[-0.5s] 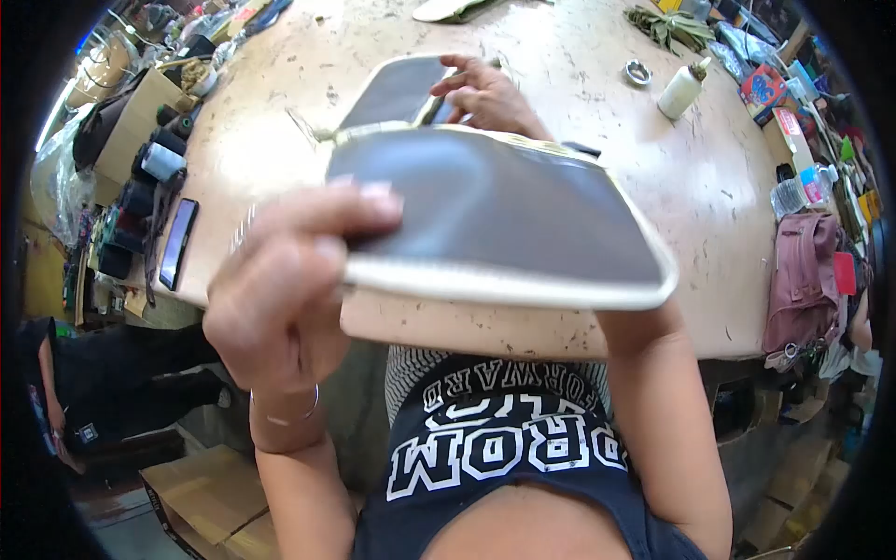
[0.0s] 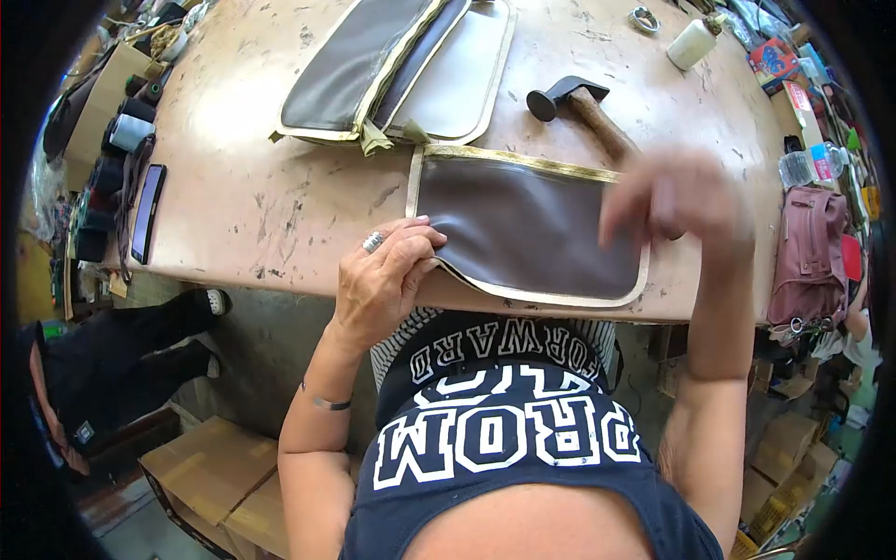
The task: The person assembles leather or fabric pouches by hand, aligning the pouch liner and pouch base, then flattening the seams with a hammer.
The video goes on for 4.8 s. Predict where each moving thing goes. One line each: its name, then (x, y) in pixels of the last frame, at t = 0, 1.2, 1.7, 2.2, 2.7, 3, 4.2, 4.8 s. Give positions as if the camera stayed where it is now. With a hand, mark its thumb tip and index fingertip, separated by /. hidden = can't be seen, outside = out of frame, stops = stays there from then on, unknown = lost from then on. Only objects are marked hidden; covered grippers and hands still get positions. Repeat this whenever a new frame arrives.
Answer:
brown leather pouch with cream trim and olive lining: (526, 227) (551, 274) (539, 285) (541, 282) (617, 208) (624, 215) (609, 200) (626, 203)
hammer with wooden handle: (605, 133) (605, 133) (605, 133) (605, 133) (605, 133) (605, 133) (610, 132) (711, 157)
left hand: (432, 255)/(429, 247) (458, 308)/(450, 238) (391, 242)/(391, 215) (396, 260)/(390, 269) (370, 142)/(394, 163) (382, 181)/(382, 159) (588, 267)/(619, 222) (592, 257)/(634, 219)
right hand: (658, 210)/(606, 216) (622, 238)/(613, 189) (626, 233)/(625, 225) (622, 231)/(615, 218) (723, 232)/(732, 221) (717, 257)/(724, 243) (622, 171)/(601, 141) (673, 172)/(661, 121)

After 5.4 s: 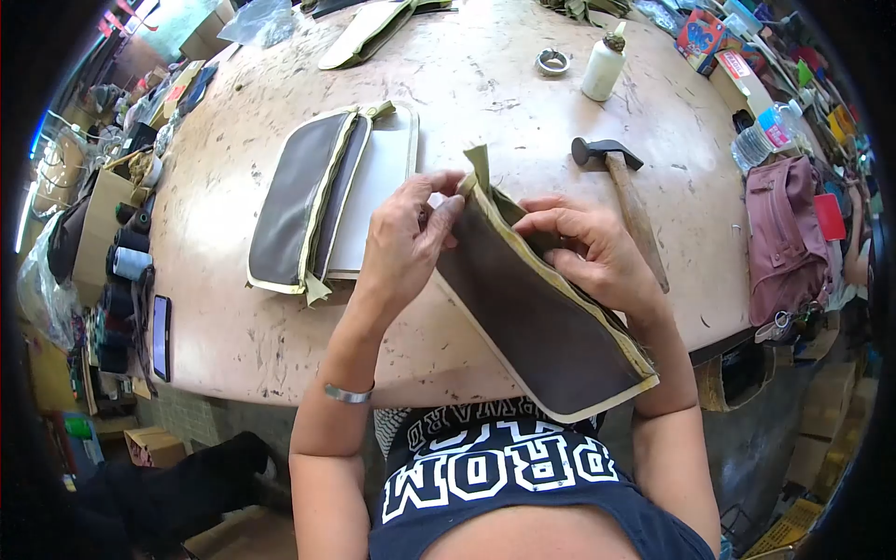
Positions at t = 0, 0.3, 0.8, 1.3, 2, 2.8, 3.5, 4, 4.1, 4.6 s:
brown leather pouch with cream trim and olive lining: (539, 308) (537, 301) (536, 295) (522, 249) (488, 255) (511, 273) (500, 269) (501, 270) (502, 270) (510, 279)
left hand: (454, 200)/(456, 180) (435, 183)/(436, 188) (436, 249)/(430, 239) (552, 351)/(589, 330) (531, 398)/(532, 392) (481, 222)/(481, 165) (438, 156)/(440, 158) (447, 172)/(449, 170) (445, 169)/(447, 167) (454, 178)/(456, 177)
right hand: (557, 256)/(520, 230) (556, 254)/(519, 228) (534, 246)/(502, 219) (536, 213)/(511, 178) (499, 208)/(471, 170) (523, 209)/(493, 184) (522, 216)/(491, 194) (522, 211)/(493, 188) (528, 208)/(497, 185) (521, 213)/(500, 195)

